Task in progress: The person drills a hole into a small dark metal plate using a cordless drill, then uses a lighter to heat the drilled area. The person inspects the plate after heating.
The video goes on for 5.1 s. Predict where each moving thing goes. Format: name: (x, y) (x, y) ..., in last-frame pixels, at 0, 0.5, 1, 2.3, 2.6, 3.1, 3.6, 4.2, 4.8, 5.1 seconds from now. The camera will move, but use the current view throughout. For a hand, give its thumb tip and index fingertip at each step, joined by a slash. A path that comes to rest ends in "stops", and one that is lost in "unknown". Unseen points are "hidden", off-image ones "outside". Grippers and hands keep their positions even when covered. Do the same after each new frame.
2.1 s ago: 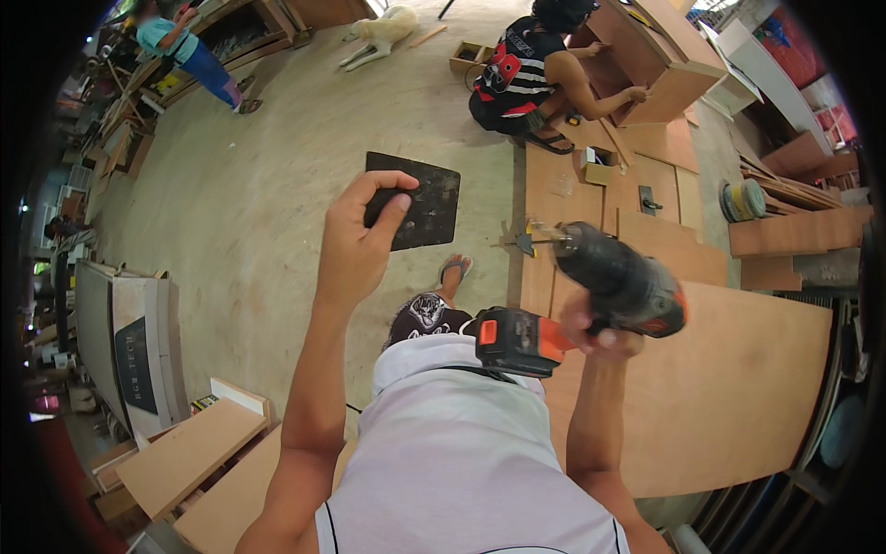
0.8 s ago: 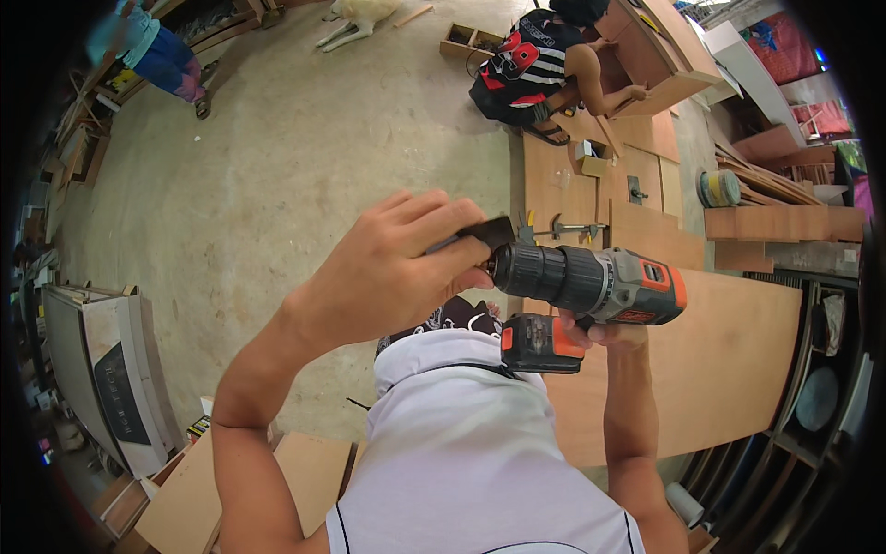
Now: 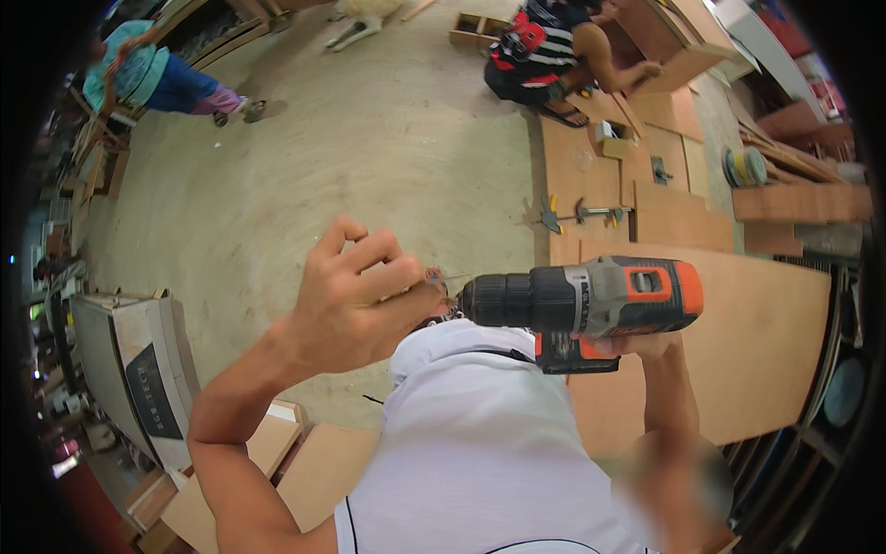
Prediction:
small dark square plate: (440, 281) (194, 328) (297, 467) (147, 358) (135, 352) (149, 373) (134, 376) (93, 236) (95, 156) (96, 122)
orange and black cordless drill: (588, 305) (189, 266) (183, 123) (88, 200) hidden hidden hidden hidden hidden hidden
left hand: (433, 315)/(421, 306) (202, 346)/(199, 347) (288, 466)/(296, 473) (150, 358)/(144, 383) (137, 349)/(126, 374) (151, 370)/(141, 386) (138, 374)/(136, 400) (92, 238)/(91, 241) (95, 158)/(93, 161) (94, 127)/(92, 129)
right hand: (593, 348)/(590, 297) (274, 279)/(256, 270) (173, 119)/(159, 115) (119, 198)/(114, 185) (143, 325)/(133, 335) (159, 353)/(151, 352) (142, 352)/(140, 352) (98, 227)/(97, 226) (99, 151)/(98, 145) (100, 118)/(100, 113)

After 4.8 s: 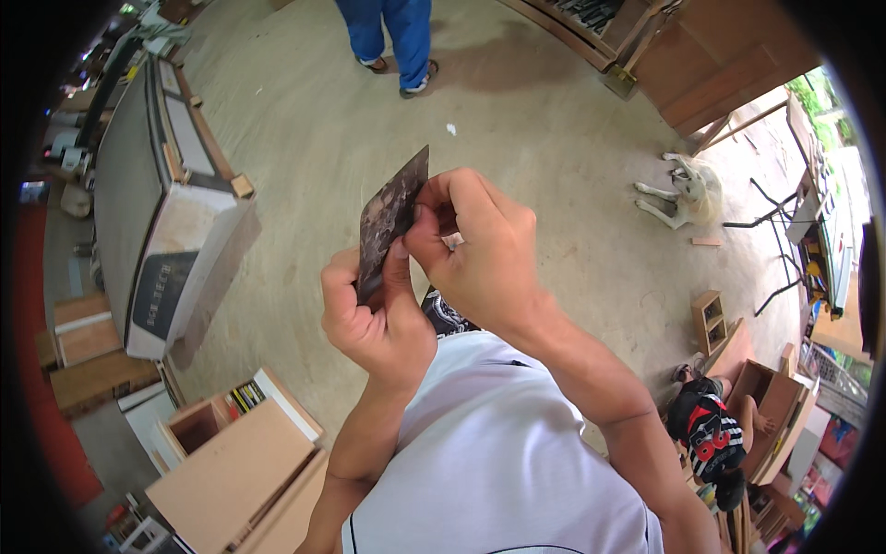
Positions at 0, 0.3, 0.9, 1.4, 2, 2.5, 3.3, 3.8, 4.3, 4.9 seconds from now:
small dark square plate: (392, 222) (435, 13) outside outside outside outside outside outside outside outside
left hand: (393, 247)/(381, 257) (424, 25)/(408, 18) outside outside outside outside outside outside outside outside
right hand: (417, 219)/(432, 202) (456, 20)/(470, 7) outside outside outside outside outside outside outside outside

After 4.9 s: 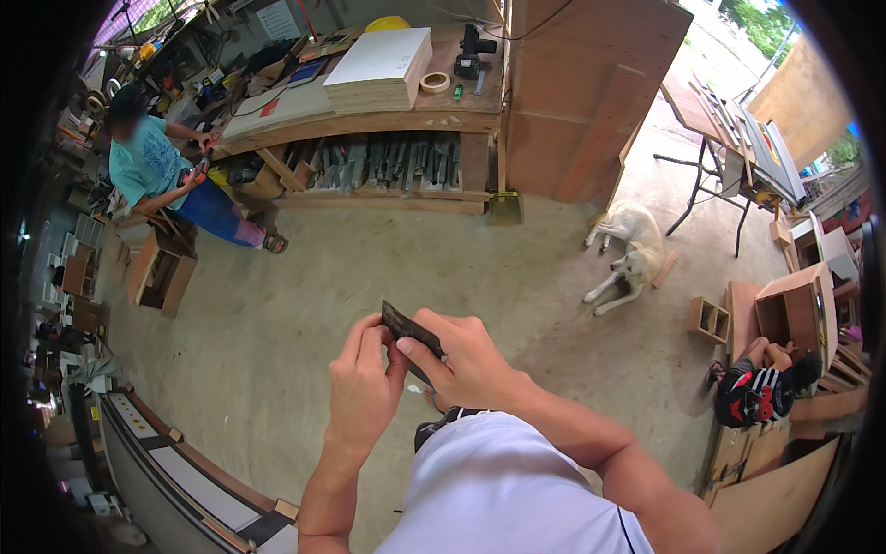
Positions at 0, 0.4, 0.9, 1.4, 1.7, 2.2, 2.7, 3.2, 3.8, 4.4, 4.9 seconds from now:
small dark square plate: (411, 334) (385, 336) (350, 326) (330, 275) (362, 207) (441, 109) (356, 102) (365, 64) (428, 45) (445, 36) (450, 37)
green lighter: (458, 91) (458, 91) (458, 91) (458, 91) (458, 91) (458, 91) (458, 91) (459, 89) (476, 66) (456, 56) (463, 57)
left hand: (399, 343)/(389, 331) (369, 341)/(359, 327) (321, 335)/(316, 327) (320, 280)/(313, 270) (341, 218)/(339, 207) (405, 128)/(406, 134) (352, 106)/(352, 107) (358, 64)/(358, 67) (420, 47)/(420, 48) (432, 40)/(431, 38) (436, 40)/(436, 36)
right hand: (402, 342)/(416, 341) (379, 340)/(392, 336) (344, 315)/(360, 324) (319, 277)/(330, 277) (354, 204)/(362, 207) (458, 102)/(463, 101) (452, 95)/(465, 93) (459, 84)/(454, 89) (480, 62)/(471, 67) (460, 50)/(455, 62) (465, 49)/(451, 60)

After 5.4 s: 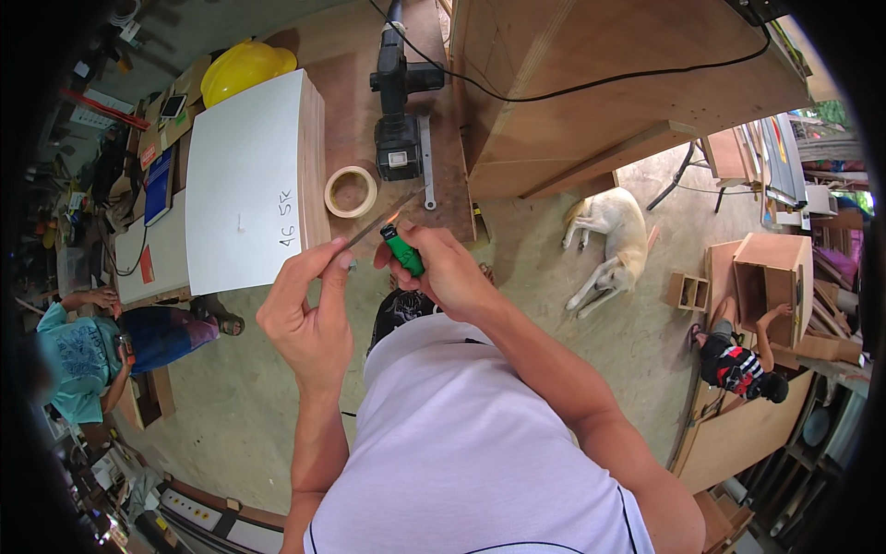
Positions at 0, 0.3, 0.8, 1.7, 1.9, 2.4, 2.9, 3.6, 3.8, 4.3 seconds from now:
small dark square plate: (377, 223) (380, 224) (382, 224) (365, 219) (367, 220) (370, 230) (347, 249) (354, 318) (365, 339) (323, 416)
green lighter: (401, 251) (400, 256) (395, 261) (399, 258) (396, 261) (405, 259) (465, 226) (410, 214) stops
left hand: (341, 256)/(336, 243) (344, 259)/(336, 247) (343, 260)/(337, 248) (325, 267)/(320, 247) (327, 267)/(322, 247) (329, 277)/(324, 257) (318, 290)/(320, 277) (371, 358)/(359, 348) (383, 379)/(372, 370) (340, 444)/(333, 440)
right hand: (403, 225)/(384, 261) (401, 229)/(383, 266) (396, 235)/(379, 270) (400, 226)/(381, 268) (398, 231)/(378, 271) (407, 230)/(388, 266) (472, 208)/(441, 216) (411, 215)/(414, 194) (400, 302)/(383, 286) (350, 408)/(328, 353)

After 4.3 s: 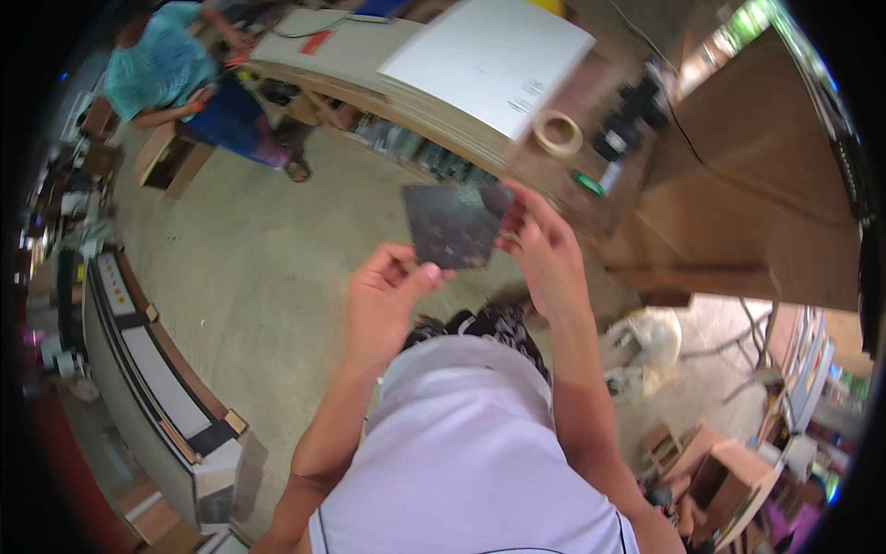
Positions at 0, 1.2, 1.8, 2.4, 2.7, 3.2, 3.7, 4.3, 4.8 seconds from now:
small dark square plate: (454, 224) (169, 353) (133, 407) (119, 441) (108, 433) (106, 433) (105, 425) (100, 412) (96, 401)
left hand: (432, 267)/(427, 259) (175, 355)/(186, 351) (138, 419)/(140, 414) (123, 450)/(126, 447) (111, 441)/(114, 439) (110, 438)/(111, 436) (108, 430)/(110, 427) (104, 420)/(107, 418) (99, 409)/(99, 409)
right hand: (520, 224)/(508, 185) (170, 349)/(176, 350) (131, 399)/(136, 401) (122, 439)/(121, 439) (111, 430)/(110, 431) (107, 428)/(107, 428) (100, 420)/(101, 419) (95, 407)/(97, 407) (95, 401)/(96, 400)

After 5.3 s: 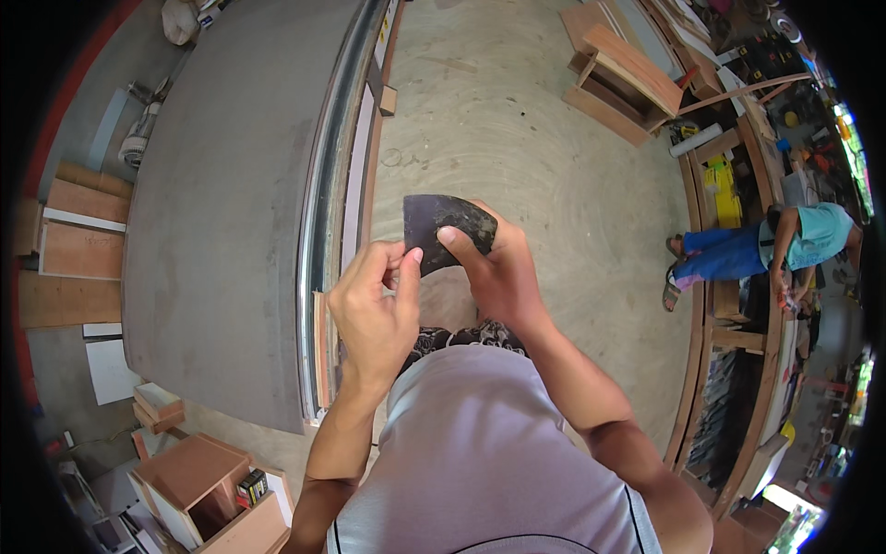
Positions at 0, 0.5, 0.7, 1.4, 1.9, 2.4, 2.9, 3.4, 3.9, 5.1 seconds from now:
small dark square plate: (444, 230) (456, 233) (463, 240) (486, 222) (491, 240) (482, 259) (495, 226) (507, 203) (514, 193) (340, 79)
left hand: (416, 255)/(407, 255) (416, 247)/(414, 244) (423, 244)/(414, 231) (452, 220)/(453, 239) (478, 249)/(455, 230) (435, 234)/(436, 256) (444, 285)/(445, 281) (450, 248)/(455, 258) (448, 246)/(446, 234) (292, 133)/(287, 130)
right hand: (445, 229)/(441, 222) (509, 224)/(488, 186) (529, 242)/(473, 201) (498, 218)/(479, 208) (498, 234)/(481, 237) (489, 252)/(470, 253) (510, 215)/(491, 210) (528, 203)/(506, 190) (534, 195)/(519, 178) (344, 81)/(349, 69)

